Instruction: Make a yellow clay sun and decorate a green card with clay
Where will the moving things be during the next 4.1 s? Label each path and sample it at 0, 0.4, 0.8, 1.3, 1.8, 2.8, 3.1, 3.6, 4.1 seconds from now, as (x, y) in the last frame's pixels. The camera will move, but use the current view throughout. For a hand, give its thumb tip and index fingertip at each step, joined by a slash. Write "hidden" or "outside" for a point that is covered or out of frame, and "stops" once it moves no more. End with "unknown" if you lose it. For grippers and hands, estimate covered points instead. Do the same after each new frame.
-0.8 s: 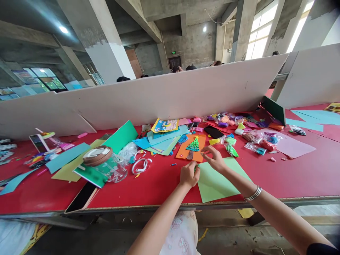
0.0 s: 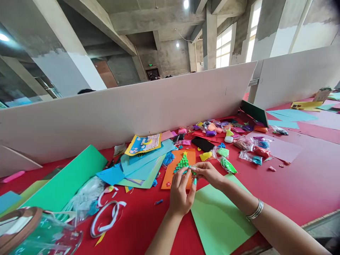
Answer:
piece of green clay: (193, 173) (193, 180) (188, 178) (188, 176) (188, 176) (189, 176) (190, 178) (188, 177) (187, 180)
left hand: (193, 182)/(193, 170) (193, 180)/(195, 171) (186, 176)/(189, 173) (186, 173)/(187, 175) (185, 172)/(185, 179) (186, 173)/(189, 176) (185, 176)/(191, 171) (181, 176)/(182, 173) (190, 181)/(190, 172)
right hand: (192, 170)/(191, 174) (192, 178)/(188, 173) (187, 180)/(187, 177) (188, 178)/(195, 183) (190, 174)/(198, 182) (188, 179)/(191, 187) (187, 183)/(188, 188) (185, 183)/(193, 185) (188, 182)/(189, 190)

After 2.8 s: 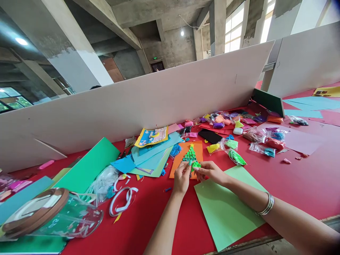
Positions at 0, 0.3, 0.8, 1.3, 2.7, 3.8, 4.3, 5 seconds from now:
left hand: (193, 162)/(195, 166) (191, 165)/(198, 161) (188, 165)/(189, 163) (196, 170)/(196, 162) (196, 170)/(197, 170) (192, 168)/(194, 174) (189, 165)/(188, 171) (196, 169)/(193, 178)
right hand: (194, 168)/(198, 176) (193, 172)/(195, 178) (192, 172)/(200, 175) (194, 171)/(196, 179) (195, 165)/(194, 179) (194, 172)/(203, 181) (195, 163)/(203, 179) (196, 162)/(195, 175)

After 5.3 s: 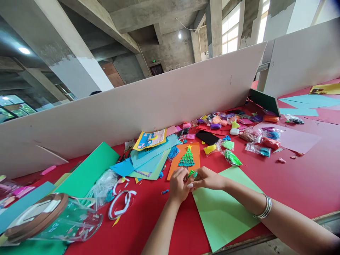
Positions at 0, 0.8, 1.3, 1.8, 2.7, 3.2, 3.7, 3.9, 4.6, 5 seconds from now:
left hand: (194, 173)/(188, 182) (181, 165)/(180, 167) (194, 174)/(197, 172) (182, 165)/(181, 165) (184, 165)/(185, 167) (196, 173)/(197, 169) (184, 167)/(185, 166) (181, 165)/(181, 162) (188, 167)/(188, 169) (189, 171)/(189, 164)
right hand: (189, 186)/(190, 188) (191, 173)/(195, 186) (187, 181)/(192, 193) (188, 176)/(191, 189) (190, 178)/(190, 187) (188, 185)/(188, 186) (188, 178)/(190, 187) (190, 183)/(188, 183) (189, 185)/(190, 194) (189, 188)/(191, 184)

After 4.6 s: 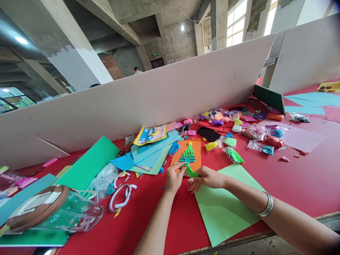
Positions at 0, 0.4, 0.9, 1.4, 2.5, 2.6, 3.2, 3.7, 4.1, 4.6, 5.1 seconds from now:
piece of green clay: (191, 172) (192, 170) (191, 169) (192, 167) (190, 165) (189, 164) (188, 164) (191, 165) (193, 167) (192, 166) (189, 168)
left hand: (189, 163)/(189, 165) (190, 167)/(190, 160) (190, 165)/(190, 166) (190, 168)/(188, 158) (186, 162)/(187, 170) (184, 161)/(185, 169) (183, 162)/(180, 161) (190, 168)/(189, 166) (192, 170)/(190, 167) (190, 169)/(189, 162) (183, 165)/(182, 162)
right hand: (190, 181)/(191, 190) (190, 184)/(192, 180) (188, 173)/(192, 184) (189, 181)/(187, 178) (192, 164)/(196, 176) (193, 162)/(196, 174) (189, 169)/(192, 176) (193, 170)/(193, 175) (192, 166)/(195, 173) (192, 168)/(194, 169) (192, 170)/(190, 170)

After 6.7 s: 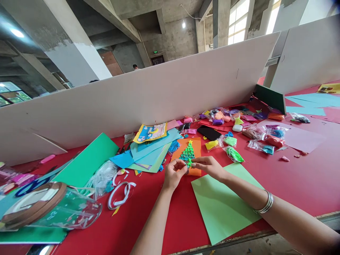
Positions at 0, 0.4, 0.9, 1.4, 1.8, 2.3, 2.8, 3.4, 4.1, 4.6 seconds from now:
right hand: (191, 166)/(189, 164) (193, 167)/(195, 161) (192, 168)/(195, 165) (192, 169)/(191, 163) (194, 168)/(193, 166) (192, 178)/(190, 174) (192, 171)/(191, 166) (193, 174)/(189, 172) (193, 169)/(194, 165) (195, 169)/(191, 169)

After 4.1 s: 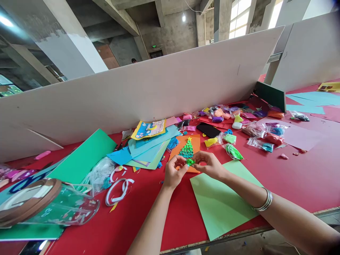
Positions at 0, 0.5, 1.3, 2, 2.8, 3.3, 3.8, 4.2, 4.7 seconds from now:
piece of green clay: (190, 162) (188, 162) (190, 161) (191, 161) (191, 159) (195, 155) (195, 154) (194, 156) (197, 154)
left hand: (188, 165)/(184, 163) (185, 162)/(180, 157) (185, 163)/(182, 161) (188, 165)/(186, 158) (186, 167)/(190, 157) (172, 162)/(182, 156) (177, 165)/(188, 158) (180, 167)/(189, 157) (174, 165)/(184, 155)
right hand: (192, 166)/(192, 162) (194, 166)/(190, 166) (193, 163)/(193, 163) (191, 168)/(192, 162) (192, 157)/(193, 160) (196, 152)/(199, 155) (194, 156)/(197, 156) (195, 157)/(197, 157) (197, 156)/(197, 154)

